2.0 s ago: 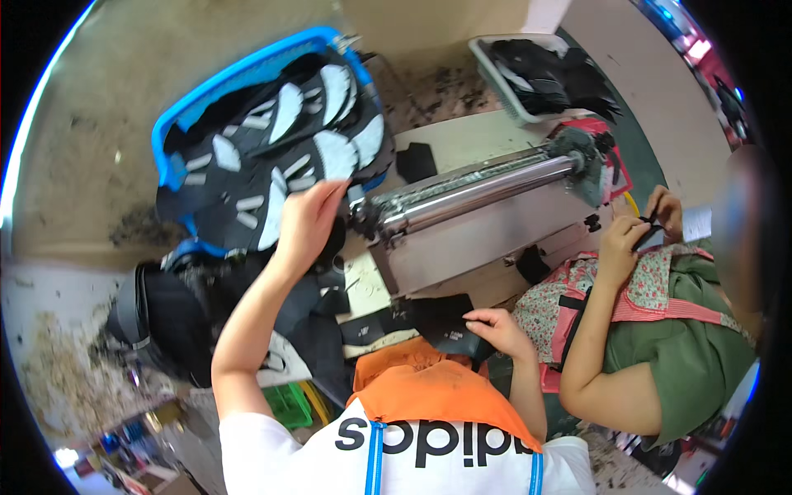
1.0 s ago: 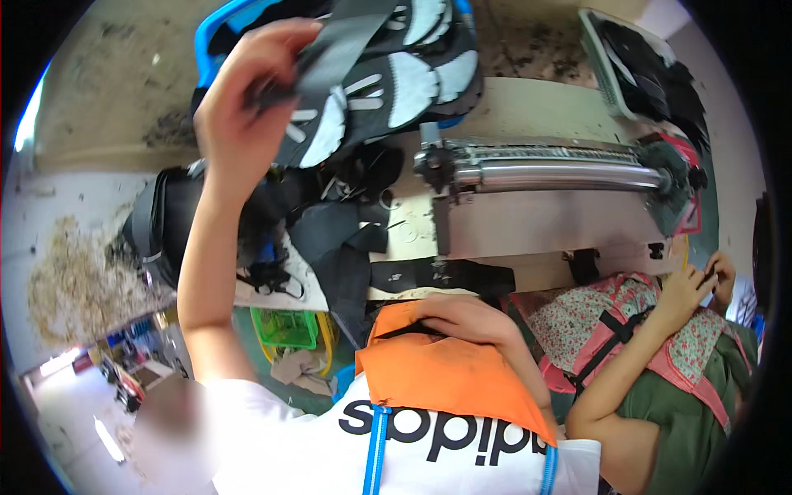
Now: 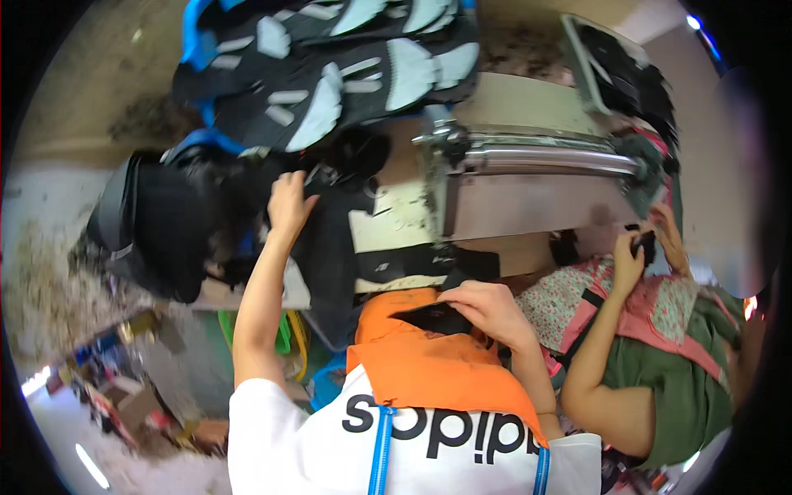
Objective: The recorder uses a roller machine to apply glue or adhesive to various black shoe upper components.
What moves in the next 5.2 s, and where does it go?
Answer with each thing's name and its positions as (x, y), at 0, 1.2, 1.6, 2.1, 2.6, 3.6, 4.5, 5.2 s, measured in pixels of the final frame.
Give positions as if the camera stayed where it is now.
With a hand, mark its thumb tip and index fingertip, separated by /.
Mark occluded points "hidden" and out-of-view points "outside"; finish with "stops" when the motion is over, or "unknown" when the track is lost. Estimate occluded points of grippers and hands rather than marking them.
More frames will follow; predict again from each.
long black shoe upper piece: (436, 318) (490, 76) hidden hidden hidden hidden hidden hidden
long black shoe upper piece: (421, 261) (421, 261) (478, 222) (498, 157) (450, 55) hidden hidden hidden
bundle of dark grey shoe upper pieces: (328, 254) (328, 254) (328, 254) (328, 254) (328, 254) (310, 245) (317, 274) (317, 261)
left hand: (310, 189)/(302, 178) outside (525, 41)/(526, 41) (513, 90)/(523, 79) outside (324, 293)/(301, 288) (306, 288)/(318, 282) (350, 313)/(328, 298)
right hand: (457, 302)/(446, 294) (370, 264)/(373, 263) (529, 236)/(540, 221) (426, 289)/(424, 283) (368, 186)/(371, 184) (336, 272)/(339, 273) (367, 266)/(357, 261) (335, 300)/(332, 308)

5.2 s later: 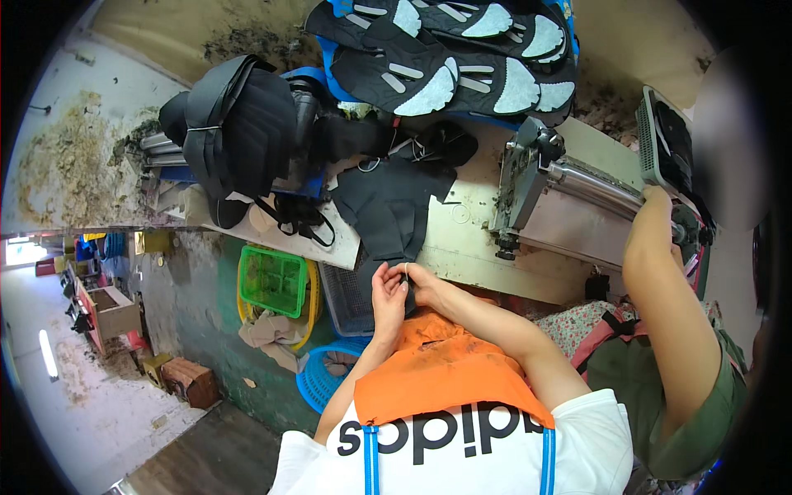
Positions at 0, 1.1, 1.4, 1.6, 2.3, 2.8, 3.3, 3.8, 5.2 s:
bundle of dark grey shoe upper pieces: (391, 223) (407, 236) (396, 231) (362, 214) (202, 113) (212, 116) (208, 100) stops
bundle of long black fabric strips: hidden hidden hidden hidden hidden (369, 143) (395, 116) (415, 222) (444, 259)
small rolled black fabric bundle: hidden hidden hidden hidden hidden hidden (415, 194) hidden (431, 168)
left hand: (402, 284)/(385, 263) (384, 246)/(402, 253) (386, 244)/(396, 241) (322, 195)/(342, 188) (168, 144)/(175, 132) (180, 150)/(173, 140) (255, 153)/(260, 145) (381, 199)/(420, 199) (416, 188)/(410, 157)
right hand: (387, 271)/(381, 277) (417, 260)/(416, 254) (410, 258)/(409, 246) (440, 232)/(419, 220) (399, 180)/(396, 173) (394, 154)/(391, 147) (412, 110)/(420, 96) (426, 228)/(432, 218) (496, 281)/(497, 262)

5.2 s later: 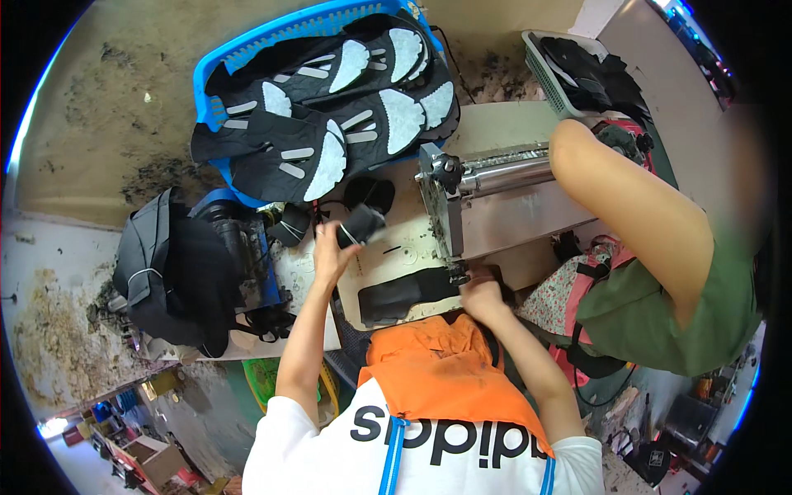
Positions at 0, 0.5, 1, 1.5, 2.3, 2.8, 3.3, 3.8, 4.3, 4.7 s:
bundle of long black fabric strips: (415, 292) (429, 291) (426, 297) (431, 296) (432, 294) (444, 282) stops
small rolled black fabric bundle: (360, 225) (326, 209) (326, 209) (326, 209) (326, 209) hidden hidden hidden hidden hidden
long black shoe upper piece: hidden hidden hidden hidden hidden (502, 273) (499, 201) (482, 118) hidden hidden
long black shoe upper piece: hidden hidden hidden hidden hidden hidden (520, 230) (515, 241) (516, 201) (503, 112)
left hand: (357, 248)/(338, 224) (335, 255)/(327, 241) (340, 301)/(340, 292) (349, 302)/(348, 293) (342, 297)/(339, 290) (391, 153)/(397, 141) (493, 170)/(493, 171) (454, 61)/(461, 64) (500, 158)/(495, 155) (496, 60)/(504, 40)
right hand: (468, 289)/(462, 271) (405, 300)/(397, 285) (412, 290)/(407, 286) (411, 298)/(411, 294) (409, 300)/(411, 297) (533, 274)/(526, 262) (555, 241)/(544, 219) (537, 253)/(538, 246) (462, 308)/(457, 301) (386, 293)/(388, 291)

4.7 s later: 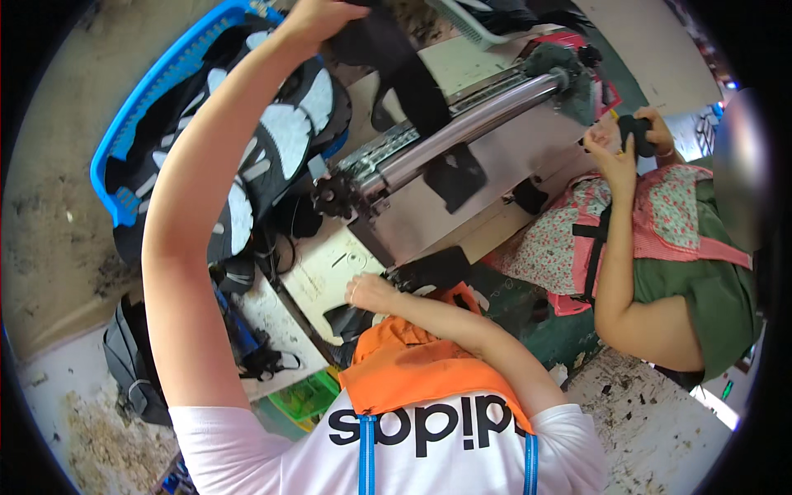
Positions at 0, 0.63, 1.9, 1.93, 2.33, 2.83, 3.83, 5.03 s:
bundle of dark grey shoe upper pieces: (134, 371) (134, 371) (134, 371) (134, 371) (134, 371) (134, 371) (134, 371) (91, 429)
long black shoe upper piece: hidden hidden (443, 173) (445, 175) (443, 140) (244, 171) (161, 397) hidden
left hand: (364, 11)/outside (417, 136)/(413, 136) (405, 138)/(403, 134) (405, 139)/(400, 135) (437, 89)/(449, 65) unknown
right hand: (357, 299)/(359, 296) (475, 193)/(486, 165) (477, 186)/(490, 161) (474, 180)/(488, 152) (427, 96)/(427, 45) unknown

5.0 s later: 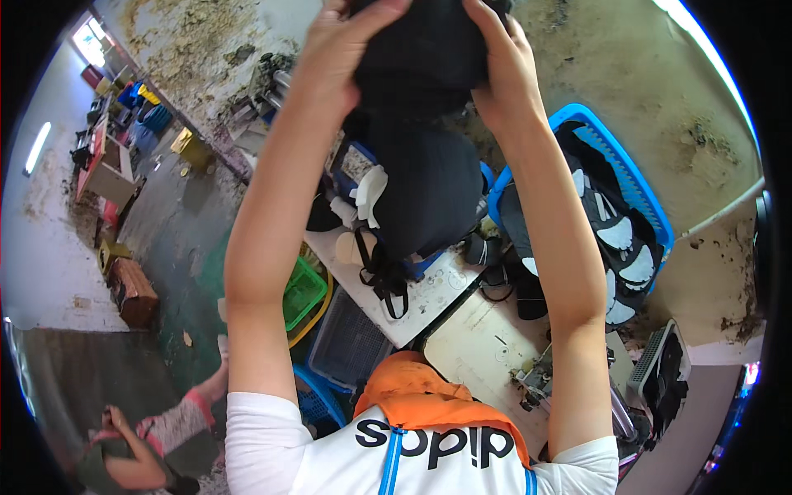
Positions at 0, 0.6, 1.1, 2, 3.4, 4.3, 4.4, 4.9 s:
bundle of dark grey shoe upper pieces: (418, 49) (226, 343) (247, 341) (366, 459) (361, 374) hidden hidden hidden
stack of curved black shoe pieces: (322, 213) (322, 213) (289, 200) (397, 362) (420, 398) (509, 385) (510, 364) (498, 331)
left hand: (396, 4)/outside (204, 368)/(203, 351) (217, 357)/(220, 350) (346, 456)/(350, 455) (366, 407)/(355, 401) (442, 337)/(445, 327) (426, 314)/(435, 306) (462, 311)/(482, 295)
right hand: outside/(459, 1) (268, 236)/(274, 229) (294, 232)/(295, 200) (419, 358)/(408, 330) (422, 401)/(428, 386) (455, 412)/(463, 410) (456, 393)/(461, 392) (465, 334)/(466, 333)

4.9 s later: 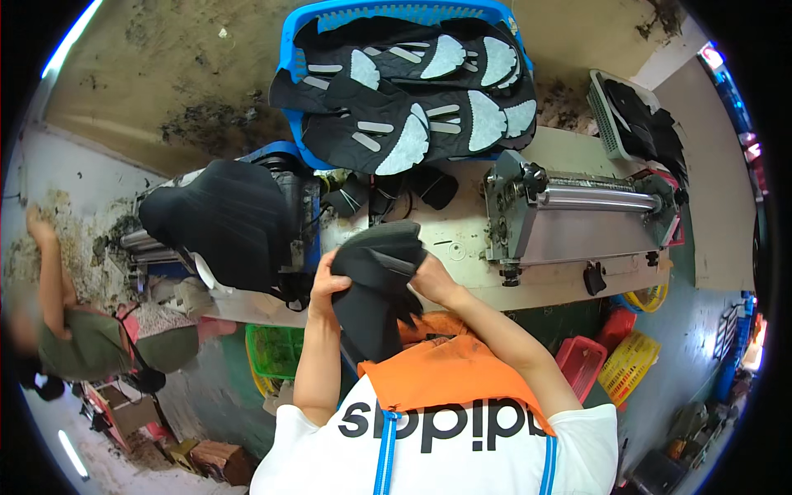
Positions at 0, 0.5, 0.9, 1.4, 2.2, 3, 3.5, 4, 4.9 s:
stack of curved black shoe pieces: (375, 278) (384, 242) (384, 247) (389, 242) (414, 263) (429, 265) (428, 283) (527, 309) (478, 277)
left hand: (347, 282)/(362, 246) (378, 257)/(371, 236) (376, 256)/(368, 237) (385, 262)/(377, 240) (397, 267)/(394, 251) (411, 275)/(411, 248) (415, 273)/(414, 241) (376, 258)/(375, 253) (500, 270)/(506, 273)
right hand: (407, 271)/(407, 269) (423, 239)/(424, 237) (424, 252)/(425, 251) (414, 256)/(414, 234) (432, 263)/(424, 254) (445, 280)/(442, 272) (436, 288)/(432, 283) (550, 315)/(554, 289) (510, 296)/(516, 281)

